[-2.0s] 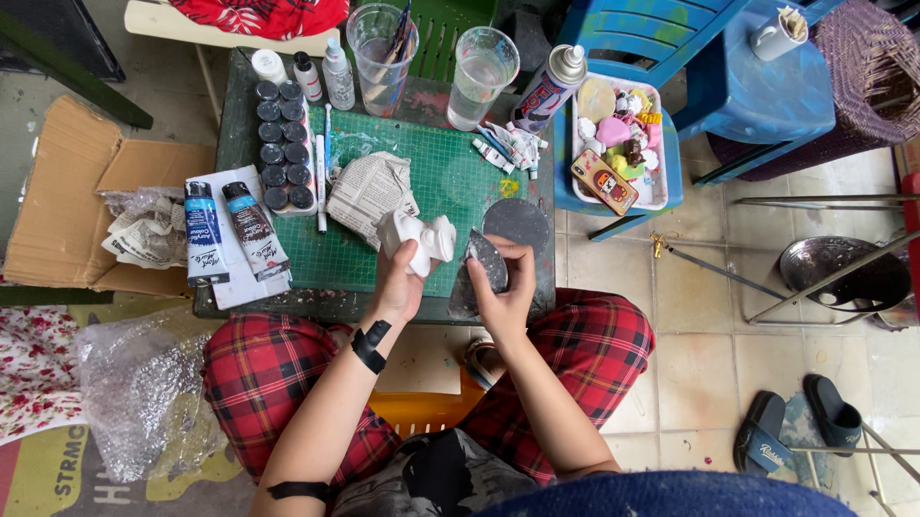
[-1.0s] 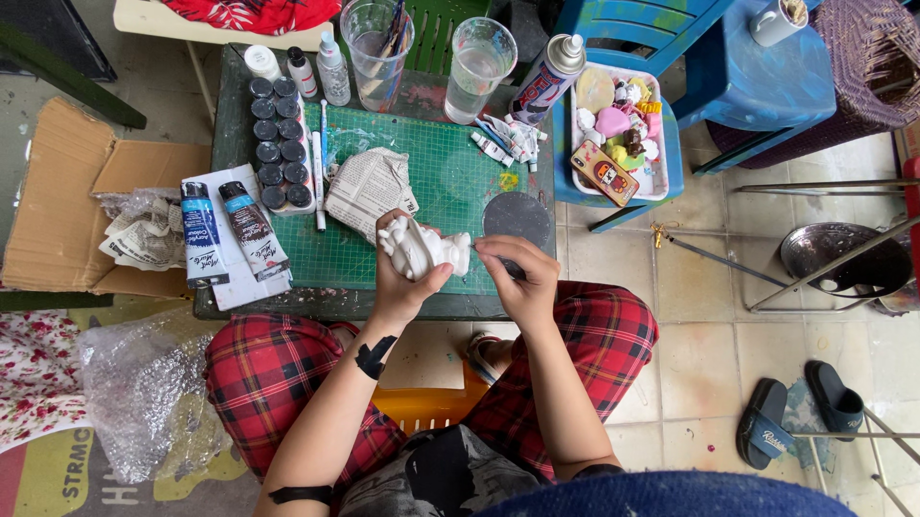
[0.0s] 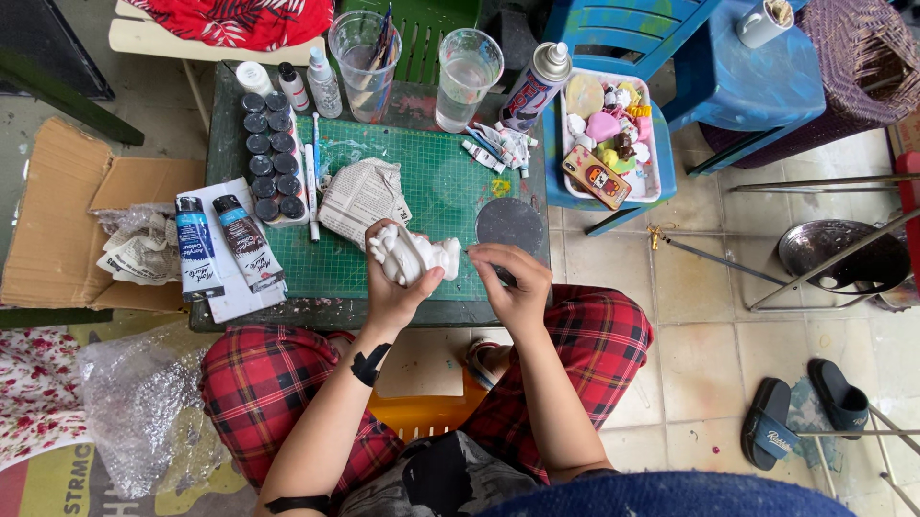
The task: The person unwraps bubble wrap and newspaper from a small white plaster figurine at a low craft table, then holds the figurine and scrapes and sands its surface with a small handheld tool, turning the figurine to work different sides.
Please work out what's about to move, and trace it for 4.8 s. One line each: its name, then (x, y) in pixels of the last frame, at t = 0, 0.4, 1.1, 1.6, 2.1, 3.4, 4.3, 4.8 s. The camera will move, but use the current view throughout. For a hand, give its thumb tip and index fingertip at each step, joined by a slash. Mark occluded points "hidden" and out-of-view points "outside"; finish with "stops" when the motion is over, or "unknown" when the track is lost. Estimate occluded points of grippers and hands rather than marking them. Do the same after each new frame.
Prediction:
folded gray sandpaper: (500, 271) (493, 271) (493, 270) (488, 265) (493, 272) (488, 276) (487, 284) (480, 284)
left hand: (438, 271)/(398, 222) (435, 271)/(392, 221) (432, 270)/(394, 226) (428, 269)/(393, 224) (419, 263)/(406, 227) (424, 268)/(394, 226) (409, 261)/(396, 225) (407, 258)/(391, 223)
right hand: (476, 258)/(474, 253) (469, 256)/(468, 250) (467, 256)/(466, 252) (466, 248)/(464, 242) (467, 257)/(466, 253) (462, 265)/(462, 257) (460, 271)/(459, 266) (456, 267)/(455, 263)

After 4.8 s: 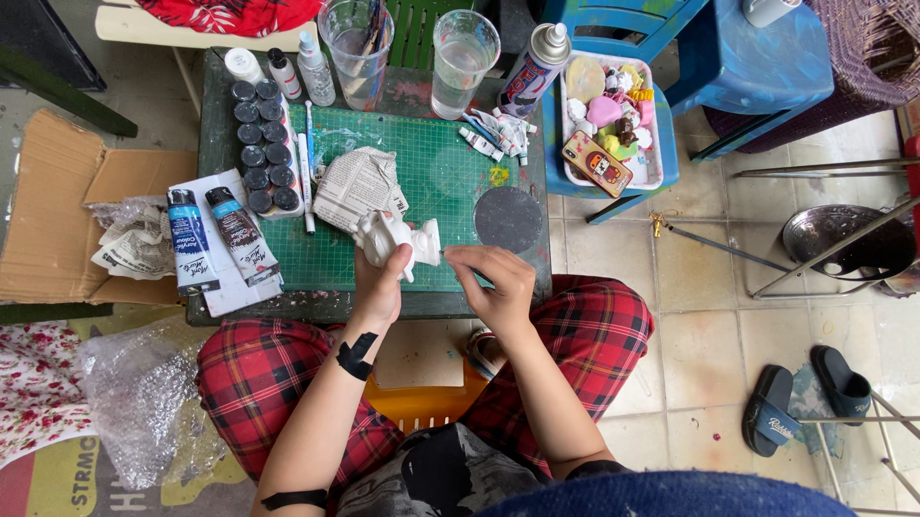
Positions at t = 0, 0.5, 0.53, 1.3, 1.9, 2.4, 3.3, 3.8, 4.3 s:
white plaster figurine: (398, 240) (400, 240) (401, 239) (411, 242) (418, 235) (410, 227) (388, 228) (387, 229) (399, 228)
folded gray sandpaper: (479, 274) (481, 266) (480, 266) (479, 272) (473, 266) (465, 270) (467, 265) (465, 256) (468, 272)
left hand: (405, 249)/(388, 213) (406, 247)/(392, 215) (404, 246)/(391, 215) (376, 228)/(408, 217) (385, 224)/(413, 209) (376, 220)/(406, 206) (385, 248)/(375, 212) (393, 249)/(372, 208) (371, 232)/(400, 210)
right hand: (454, 257)/(453, 253) (457, 248)/(457, 246) (458, 248)/(457, 245) (450, 261)/(451, 253) (443, 257)/(441, 251) (437, 252)/(433, 251) (436, 253)/(441, 245) (439, 246)/(443, 237) (439, 256)/(441, 250)

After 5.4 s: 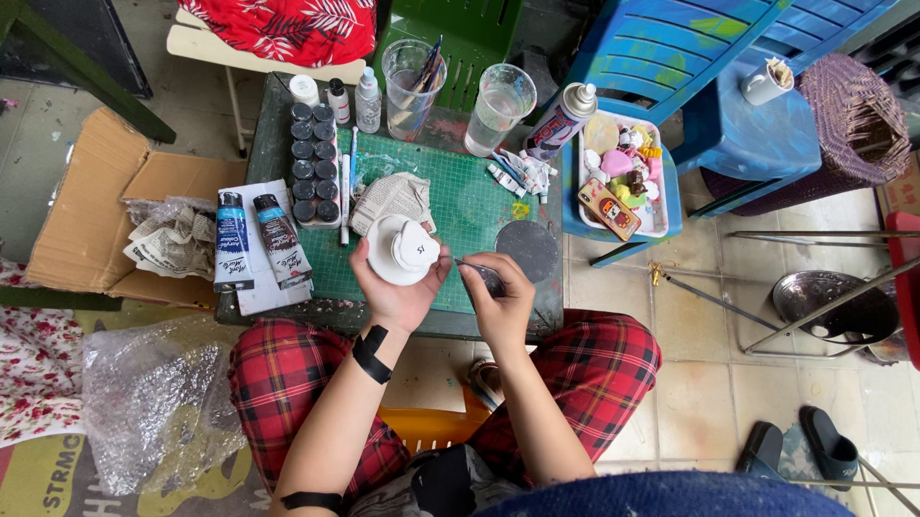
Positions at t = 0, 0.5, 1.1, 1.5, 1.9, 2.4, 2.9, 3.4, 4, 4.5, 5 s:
white plaster figurine: (402, 250) (409, 253) (413, 256) (405, 253) (422, 239) (420, 249) (416, 252) (417, 253) (418, 251) stops
folded gray sandpaper: (486, 279) (476, 284) (477, 283) (472, 294) (507, 276) (496, 269) (498, 282) (499, 285) (502, 289) (492, 300) (487, 305)
left hand: (360, 239)/(424, 226) (369, 249)/(414, 225) (387, 263)/(403, 230) (404, 271)/(392, 227) (404, 257)/(407, 210) (432, 277)/(408, 219) (426, 281)/(405, 223) (429, 282)/(409, 225) (431, 279)/(408, 223) (436, 269)/(414, 218) (439, 264)/(414, 216)
right hand: (463, 268)/(469, 259) (452, 271)/(460, 263) (457, 268)/(463, 261) (460, 273)/(463, 267) (498, 260)/(503, 252) (479, 259)/(483, 249) (474, 266)/(475, 261) (473, 273)/(473, 267) (475, 277)/(475, 273) (474, 280)/(471, 282) (473, 277)/(468, 277)

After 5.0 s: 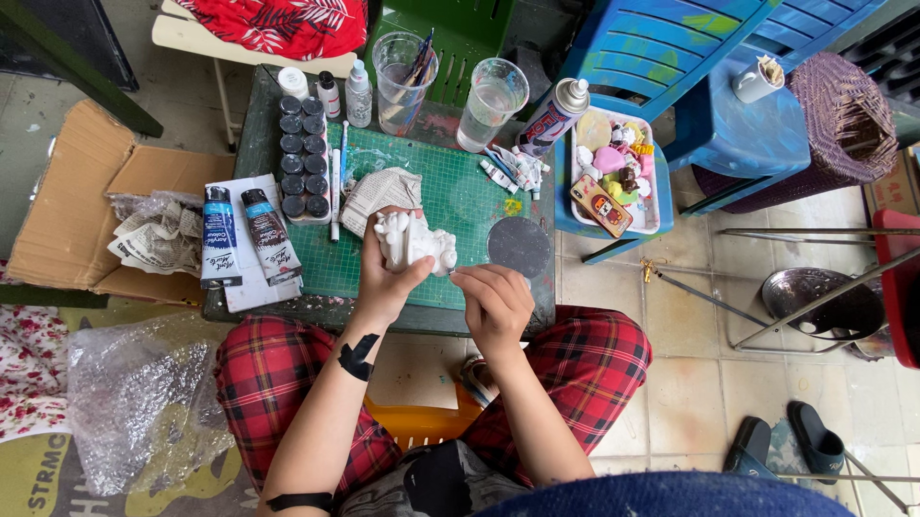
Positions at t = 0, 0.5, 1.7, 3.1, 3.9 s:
folded gray sandpaper: (479, 302) (472, 298) (501, 285) (496, 279) (493, 289)
left hand: (431, 260)/(406, 212) (422, 255)/(398, 210) (438, 279)/(409, 228) (433, 274)/(421, 219) (431, 269)/(410, 214)

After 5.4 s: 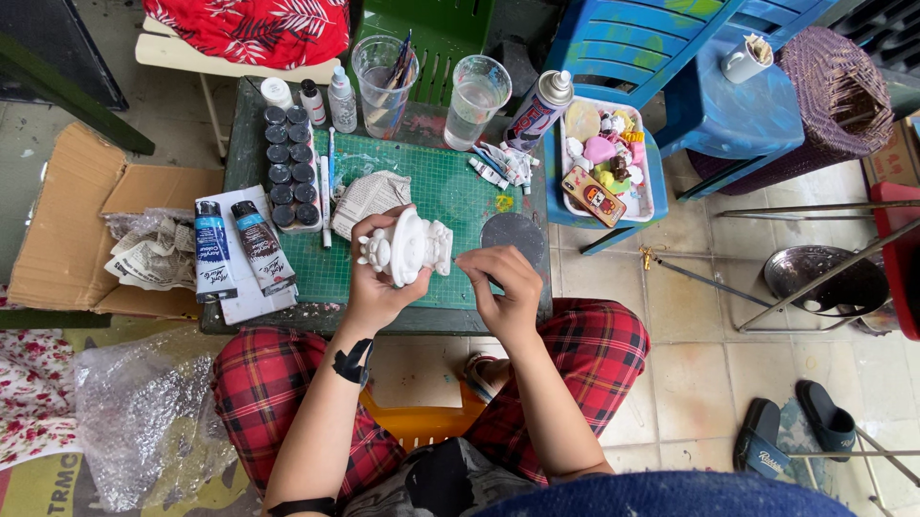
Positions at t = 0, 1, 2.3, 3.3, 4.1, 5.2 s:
white plaster figurine: (407, 247) (403, 244) (378, 249) (378, 278) (380, 259) (390, 259)
folded gray sandpaper: (490, 281) (471, 269) (448, 278) (467, 274) (472, 271) (464, 285)
left hand: (429, 272)/(393, 221) (380, 233)/(421, 216) (397, 261)/(361, 220) (390, 291)/(374, 243) (346, 250)/(389, 217) (359, 247)/(394, 218)
right hand: (468, 263)/(465, 262) (448, 251)/(444, 244) (437, 258)/(437, 250) (442, 267)/(445, 257) (450, 264)/(453, 253) (439, 274)/(442, 268)

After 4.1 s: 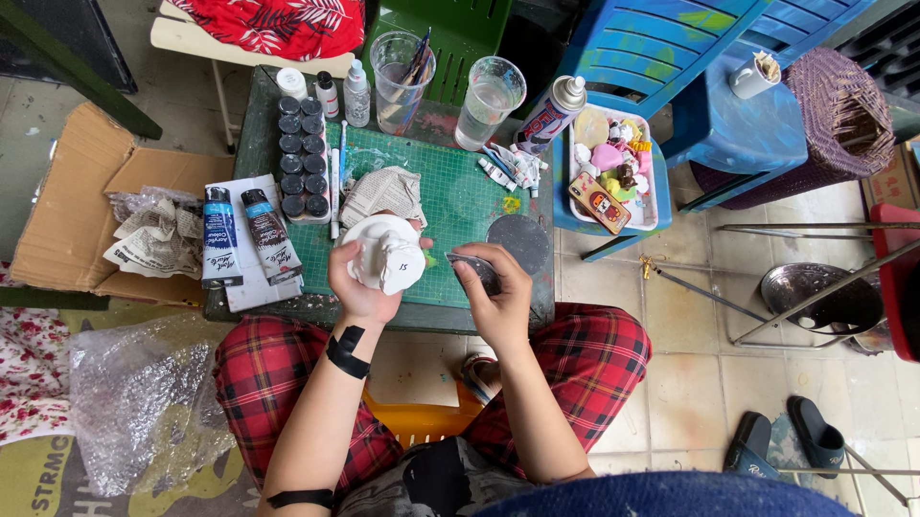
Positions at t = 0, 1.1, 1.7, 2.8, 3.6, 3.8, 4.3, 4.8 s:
white plaster figurine: (385, 254) (395, 254) (393, 243) (385, 249) (384, 222) (390, 230) (397, 232) (395, 223)
folded gray sandpaper: (477, 270) (468, 283) (462, 270) (457, 270) (471, 269) (475, 257) (475, 245) (468, 268)
left hand: (353, 243)/(396, 213) (366, 241)/(401, 214) (361, 230)/(398, 210) (365, 242)/(380, 213) (362, 219)/(385, 205) (371, 222)/(393, 208) (384, 228)/(395, 207) (364, 224)/(397, 207)
right hand: (456, 262)/(459, 252) (444, 272)/(447, 266) (436, 259)/(438, 255) (435, 255)/(440, 247) (466, 246)/(470, 238) (463, 239)/(468, 230) (453, 234)/(457, 228) (464, 248)/(468, 241)

